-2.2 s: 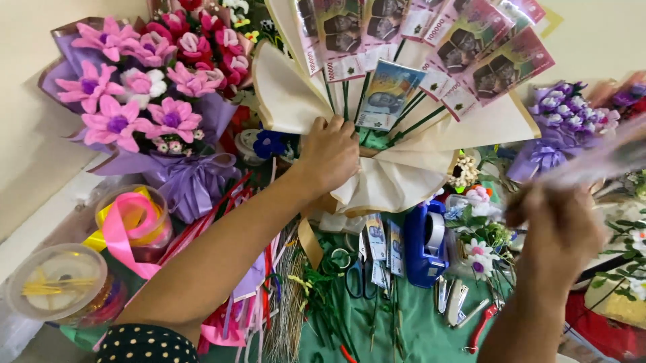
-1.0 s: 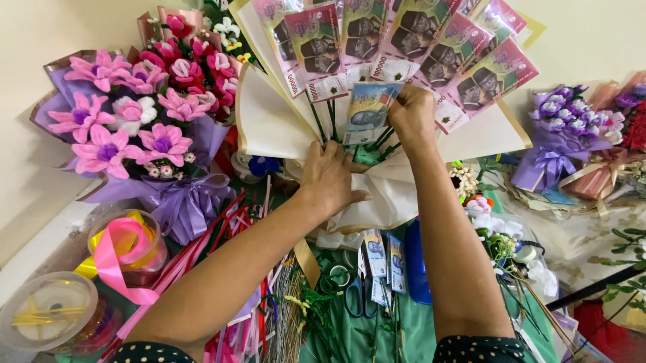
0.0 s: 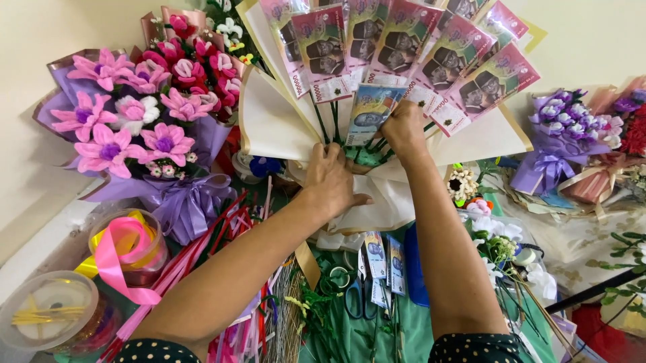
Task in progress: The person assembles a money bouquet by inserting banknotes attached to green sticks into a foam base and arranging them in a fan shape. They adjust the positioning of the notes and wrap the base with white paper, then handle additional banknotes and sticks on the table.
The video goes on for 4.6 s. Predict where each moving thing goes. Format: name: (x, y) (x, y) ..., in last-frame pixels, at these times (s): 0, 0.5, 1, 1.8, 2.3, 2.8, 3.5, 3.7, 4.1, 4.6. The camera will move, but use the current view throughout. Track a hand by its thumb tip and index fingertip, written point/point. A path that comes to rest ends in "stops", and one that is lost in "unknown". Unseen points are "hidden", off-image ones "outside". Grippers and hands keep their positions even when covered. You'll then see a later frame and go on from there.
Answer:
blue banknote on green stick: (372, 115) (372, 115) (372, 115) (372, 115) (372, 113) (373, 114) (468, 59) (509, 99) (586, 126) outside
left hand: (372, 201)/(347, 163) (371, 203)/(341, 171) (366, 197)/(339, 173) (336, 144)/(334, 142) (346, 134)/(347, 134) (350, 143)/(350, 135) (349, 133)/(348, 138) (347, 134)/(347, 145) (348, 138)/(349, 152) (345, 139)/(350, 152)
right hand: (367, 105)/(369, 120) (373, 112)/(369, 123) (380, 119)/(380, 124) (392, 158)/(388, 146) (366, 154)/(362, 149) (360, 153)/(360, 152) (433, 113)/(429, 120) (436, 164)/(429, 171) (479, 191)/(465, 201) (512, 233)/(497, 241)

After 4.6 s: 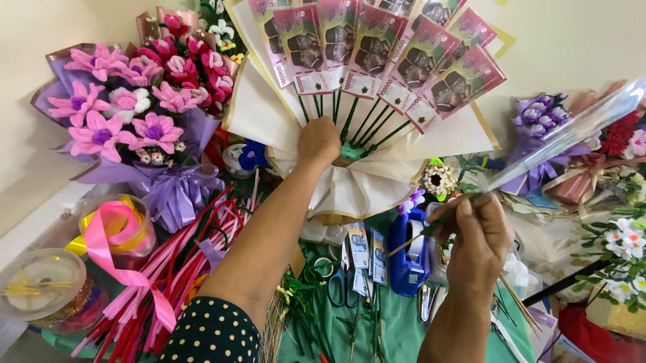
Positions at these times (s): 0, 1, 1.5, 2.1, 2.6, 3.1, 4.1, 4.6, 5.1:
blue banknote on green stick: (565, 138) (295, 268) (288, 280) stops
left hand: (327, 129)/(332, 142) (314, 110)/(323, 113) (284, 69)/(285, 81) (302, 104)/(295, 106) (308, 97)/(298, 103) (306, 98)/(300, 104) (309, 98)/(300, 105) (305, 103)/(300, 103) (298, 92)/(295, 92)
right hand: (464, 203)/(452, 211) (342, 286)/(335, 282) (340, 270)/(338, 273) (326, 153)/(320, 133) (325, 157)/(319, 133) (324, 156)/(316, 136) (322, 152)/(316, 137) (331, 158)/(322, 133) (360, 168)/(355, 141)

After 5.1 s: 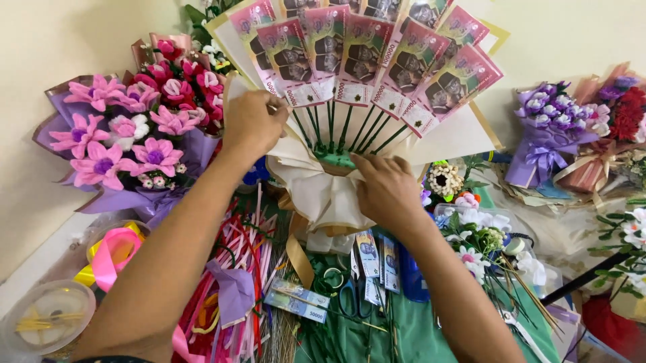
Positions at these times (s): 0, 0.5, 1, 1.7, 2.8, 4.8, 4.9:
left hand: (290, 113)/(287, 113) (309, 125)/(308, 131) (276, 64)/(276, 68) (294, 121)/(301, 120) (294, 122)/(297, 120) unknown
right hand: (359, 184)/(352, 156) (351, 163)/(347, 155) (328, 129)/(323, 126) (304, 133)/(313, 119) (326, 128)/(328, 118) (331, 153)/(331, 149) (329, 150)/(328, 146)

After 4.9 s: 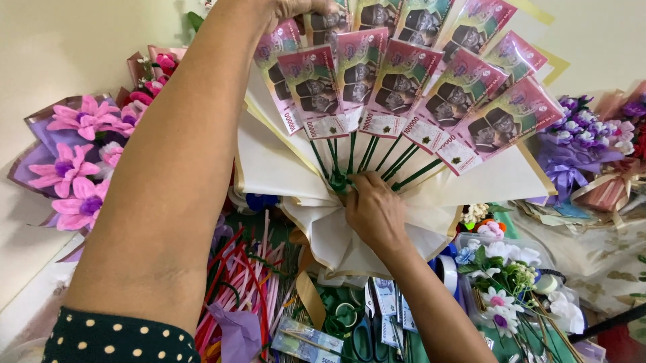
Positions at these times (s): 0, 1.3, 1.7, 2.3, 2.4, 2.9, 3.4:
left hand: outside/(322, 13) (256, 91)/(249, 106) unknown
right hand: (351, 188)/(349, 181) (342, 144)/(339, 143) (339, 147)/(338, 149) (343, 151)/(345, 159) (345, 151)/(351, 164) (345, 151)/(344, 140) (367, 174)/(362, 167)

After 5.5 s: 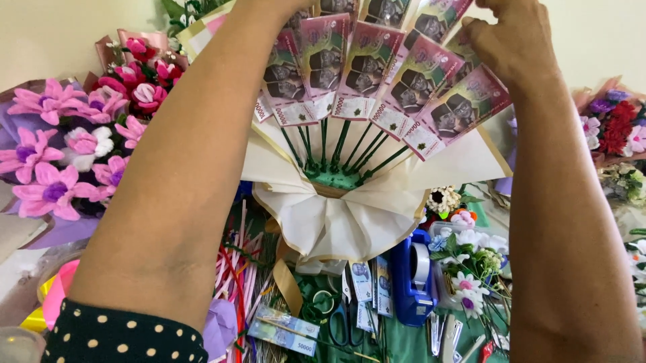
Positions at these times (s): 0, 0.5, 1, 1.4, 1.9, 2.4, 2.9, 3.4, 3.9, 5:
pink banknote on green stick: (284, 80) (284, 80) (284, 80) (269, 81) (272, 82) (279, 85) (268, 84) (265, 82) (265, 79) (274, 79)
pink banknote on green stick: (455, 113) (455, 113) (455, 113) (455, 113) (455, 113) (455, 113) (455, 113) (455, 113) (455, 113) (438, 128)
right hand: (468, 24)/outside (529, 32)/(546, 2) (510, 282)/(505, 248) (439, 339)/(424, 305) (431, 332)/(413, 299) (324, 177)/(319, 152) (303, 137)/(299, 135) (304, 133)/(296, 129) (307, 132)/(307, 130) (455, 99)/(468, 64)

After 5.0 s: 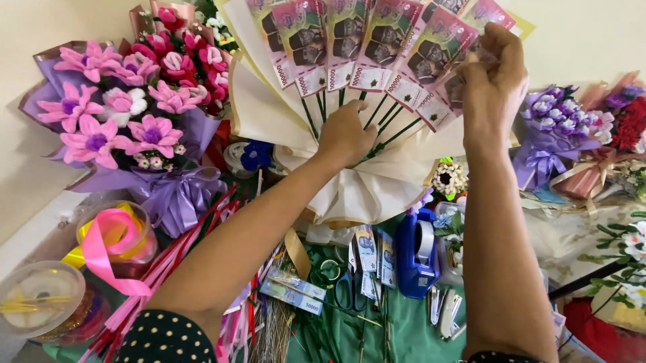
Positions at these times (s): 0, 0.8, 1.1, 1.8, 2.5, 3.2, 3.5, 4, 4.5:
pink banknote on green stick: (454, 94) (450, 86) (460, 91) (465, 83) (465, 84) (465, 83) (466, 85) stops
left hand: (373, 126)/(365, 104) (380, 138)/(376, 116) (388, 149)/(389, 127) (389, 93)/(390, 108) (384, 103)/(382, 99) (322, 207)/(334, 196) (276, 271)/(292, 254) (286, 284)/(300, 266) (388, 154)/(385, 148)
right hand: (471, 63)/(486, 30) (455, 47)/(459, 23) (480, 44)/(487, 16) (496, 72)/(497, 69) (500, 74)/(513, 54) (492, 75)/(499, 71) (466, 93)/(465, 100) (414, 133)/(407, 136) (412, 158)/(409, 154)

